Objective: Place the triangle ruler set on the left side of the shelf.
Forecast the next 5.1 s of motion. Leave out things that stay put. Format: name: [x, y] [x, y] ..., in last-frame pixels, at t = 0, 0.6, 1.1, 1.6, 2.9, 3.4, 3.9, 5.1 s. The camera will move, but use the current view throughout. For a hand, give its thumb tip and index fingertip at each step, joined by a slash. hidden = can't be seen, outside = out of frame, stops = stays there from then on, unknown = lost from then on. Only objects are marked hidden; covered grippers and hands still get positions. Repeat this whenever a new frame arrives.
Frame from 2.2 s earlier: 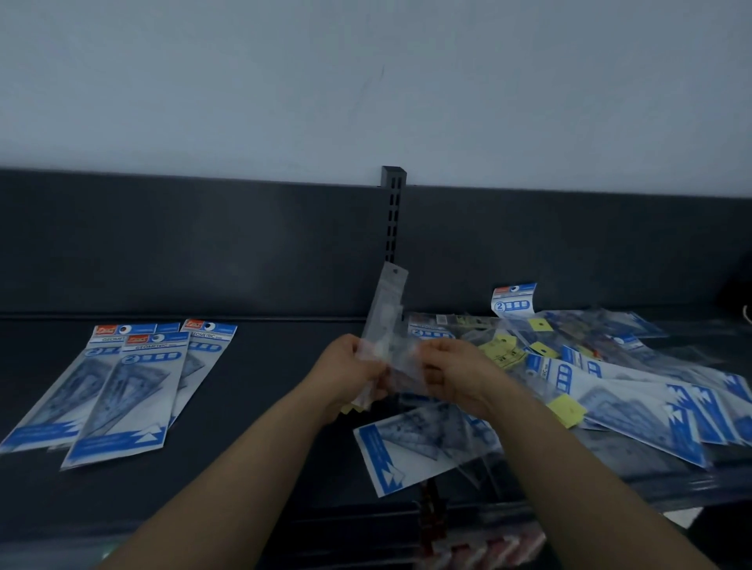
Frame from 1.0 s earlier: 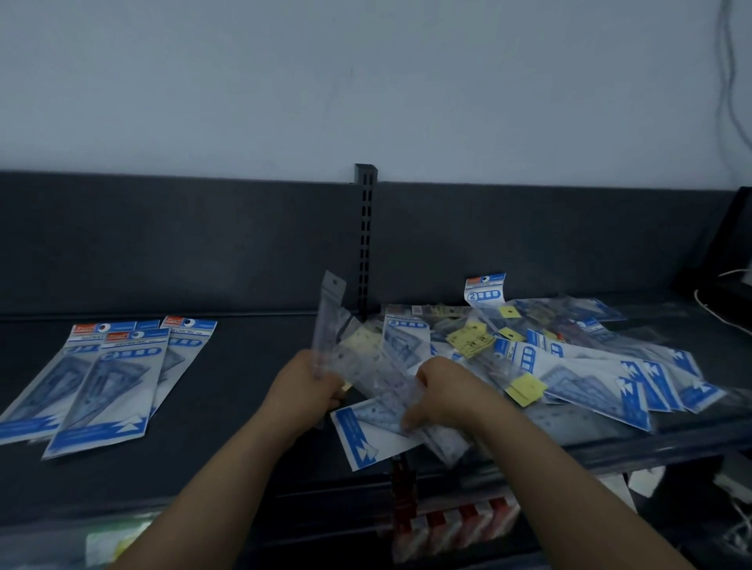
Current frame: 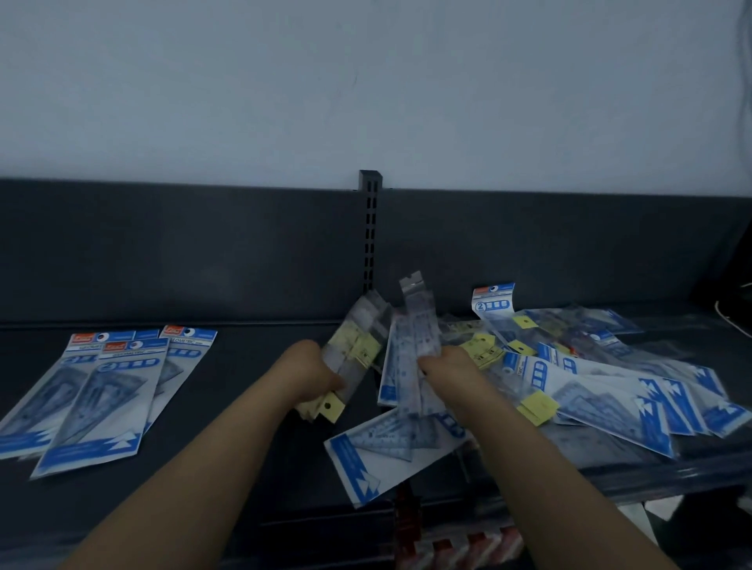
bunch of clear sleeved rulers: [418, 343] [327, 332] [134, 342] outside outside outside outside hidden
bunch of yellow-labelled rulers: [349, 356] [274, 359] [77, 374] outside outside outside outside hidden
left hand: [346, 381]/[324, 369] [286, 379]/[290, 375] [112, 380]/[128, 377] outside outside outside outside [99, 423]/[137, 395]
right hand: [422, 360]/[418, 363] [329, 358]/[321, 356] [177, 358]/[169, 370] outside outside outside outside [162, 460]/[204, 423]

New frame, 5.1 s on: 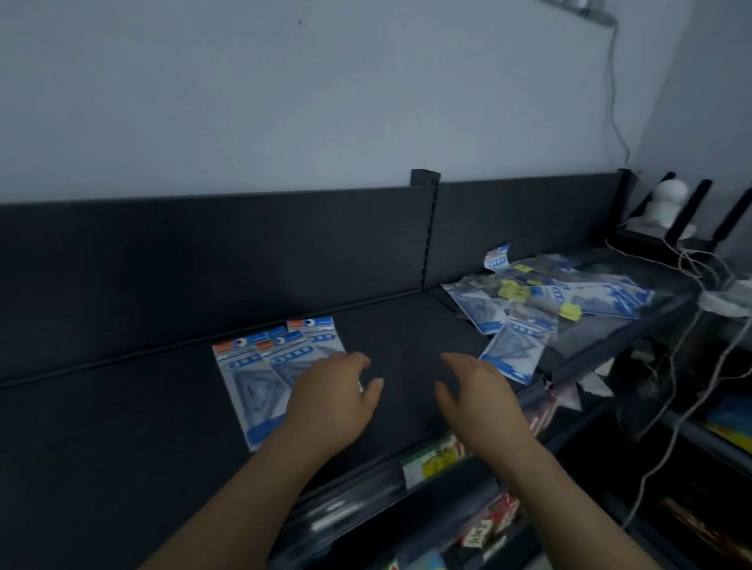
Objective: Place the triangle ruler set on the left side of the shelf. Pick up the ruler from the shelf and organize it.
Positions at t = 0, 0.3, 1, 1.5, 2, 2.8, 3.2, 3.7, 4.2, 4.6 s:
blue triangle ruler set pack: [517, 347] [517, 347] [461, 328] [432, 314] [404, 310] [260, 361] [252, 385] [195, 410] stops
blue triangle ruler set pack: [476, 306] [476, 306] [495, 319] [469, 316] [448, 309] [341, 340] [323, 349] stops
ruler with yellow tab and barcode: hidden hidden hidden hidden hidden hidden hidden hidden [492, 279] [486, 265]
left hand: [382, 373]/[372, 356] [456, 345]/[443, 331] [470, 338]/[458, 337] [465, 320]/[449, 312] [447, 319]/[439, 310] [298, 345]/[296, 341] [294, 355]/[265, 338] [451, 294]/[436, 283] [482, 286]/[471, 273] [469, 274]/[465, 285]
right hand: [437, 382]/[438, 357] [527, 356]/[518, 348] [526, 322]/[504, 318] [506, 323]/[479, 325] [498, 306]/[486, 302] [354, 325]/[349, 320] [357, 335]/[354, 319] [483, 308]/[479, 302] [536, 307]/[545, 304] [524, 301]/[524, 290]

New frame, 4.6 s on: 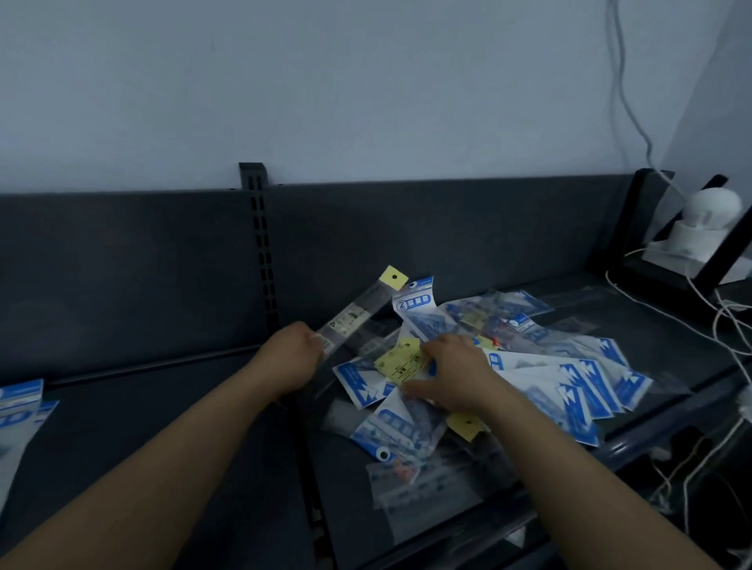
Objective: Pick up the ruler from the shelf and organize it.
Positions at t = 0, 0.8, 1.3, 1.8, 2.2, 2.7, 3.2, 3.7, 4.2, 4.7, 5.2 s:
ruler with yellow tab and barcode: [353, 317] [346, 306] [378, 345] [402, 357] [388, 377] [360, 344] [380, 362] [370, 361] [372, 356] [351, 340] [332, 310]
stack of yellow-labelled rulers: [403, 362] [455, 248] [486, 353] [455, 406] [456, 428] [460, 428] [464, 413] [437, 421] [455, 370] [422, 373] [409, 356]
loose bunch of clear rulers: [429, 488] [429, 488] [429, 488] [429, 488] [413, 479] [415, 475] [408, 443] [400, 426] [411, 375] [391, 383] [372, 379]
left hand: [319, 332]/[315, 348] [329, 343]/[330, 346] [389, 411]/[386, 391] [429, 479]/[397, 407] [414, 503]/[383, 415] [365, 407]/[347, 390] [365, 433]/[350, 392] [368, 424]/[350, 388] [395, 411]/[388, 409] [394, 390]/[369, 376] [351, 355]/[342, 343]
right hand: [400, 384]/[420, 359] [442, 268]/[440, 267] [477, 361]/[474, 361] [440, 427]/[458, 411] [440, 457]/[463, 429] [451, 468]/[472, 438] [453, 447]/[471, 418] [431, 461]/[446, 415] [429, 378]/[443, 371] [418, 387]/[423, 393] [398, 364]/[403, 361]

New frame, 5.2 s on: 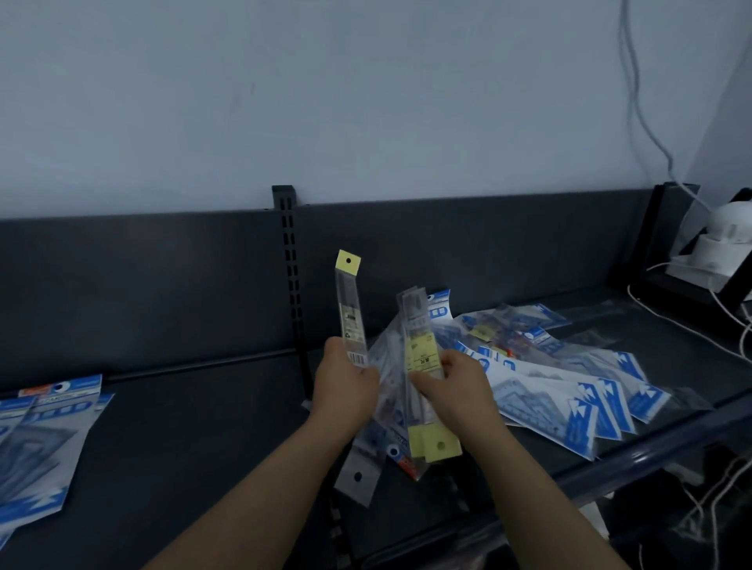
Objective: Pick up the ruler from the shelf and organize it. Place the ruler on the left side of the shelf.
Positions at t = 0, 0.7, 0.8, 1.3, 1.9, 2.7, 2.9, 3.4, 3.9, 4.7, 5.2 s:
ruler with yellow tab and barcode: [351, 317] [297, 286] [291, 273] [228, 256] [216, 296] outside hidden hidden hidden hidden hidden
stack of yellow-labelled rulers: [423, 362] [361, 334] [360, 338] [359, 332] [340, 328] outside outside hidden hidden outside hidden
loose bunch of clear rulers: [388, 382] [329, 347] [322, 340] [279, 324] [275, 342] outside hidden hidden hidden hidden hidden
left hand: [368, 360]/[360, 349] [317, 341]/[319, 329] [309, 335]/[311, 324] [268, 312]/[261, 299] [269, 345]/[257, 334] outside outside unknown
right hand: [412, 369]/[417, 367] [352, 347]/[360, 340] [352, 353]/[360, 345] [351, 335]/[353, 338] [325, 332]/[331, 342] outside outside unknown

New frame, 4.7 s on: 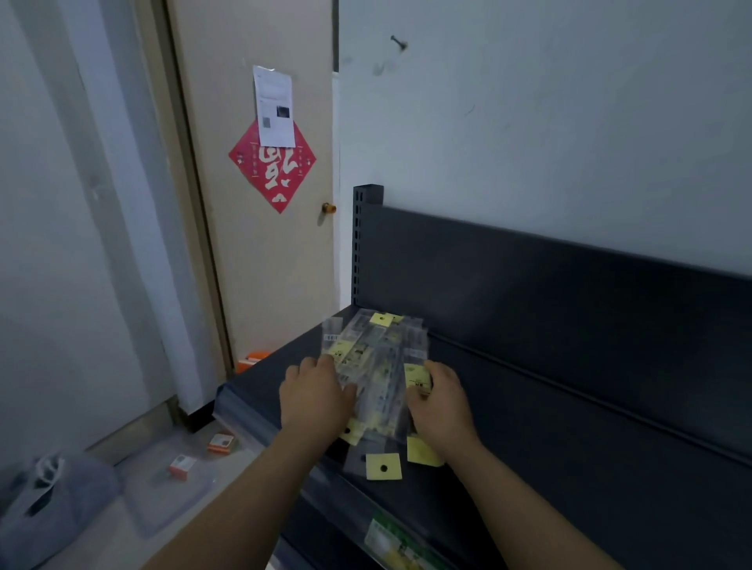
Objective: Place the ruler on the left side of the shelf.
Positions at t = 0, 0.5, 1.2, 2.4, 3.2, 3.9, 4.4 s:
stack of yellow-labelled rulers: [416, 382] [411, 353] hidden hidden hidden hidden hidden
left hand: [353, 378]/[331, 363] [462, 385]/[452, 363] outside unknown
right hand: [414, 384]/[421, 361] [478, 397]/[492, 363] outside unknown

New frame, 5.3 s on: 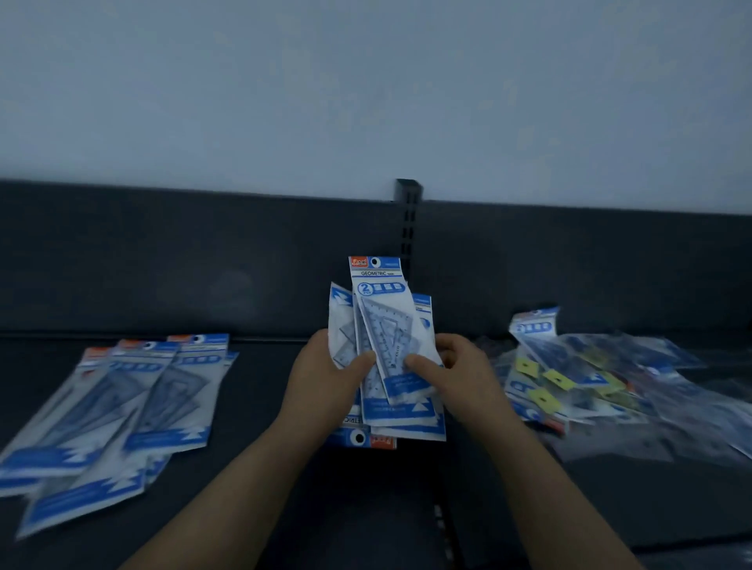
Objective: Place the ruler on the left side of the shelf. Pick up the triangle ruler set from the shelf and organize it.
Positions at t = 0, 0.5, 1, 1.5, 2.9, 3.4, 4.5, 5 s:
blue triangle ruler set pack: [348, 367] [93, 376] [24, 410] [54, 431] hidden hidden hidden hidden
stack of blue triangle ruler sets: [394, 347] [172, 372] [192, 383] [193, 388] [235, 372] [235, 372] hidden hidden
clear rulers in plastic sleeves: [444, 377] [444, 377] [444, 377] [444, 377] [461, 365] [474, 375] [576, 392] [591, 393]
left hand: [369, 347]/[360, 333] [137, 371]/[120, 347] [56, 363]/[55, 367] [95, 368]/[86, 345] [453, 379]/[436, 371] [459, 414]/[438, 387] [595, 408]/[543, 374] [591, 426]/[567, 391]
right hand: [404, 353]/[420, 341] [197, 373]/[213, 350] [234, 369]/[230, 356] [207, 379]/[223, 359] [577, 400]/[561, 388] [573, 412]/[565, 396] [663, 413]/[674, 403] [650, 438]/[671, 426]

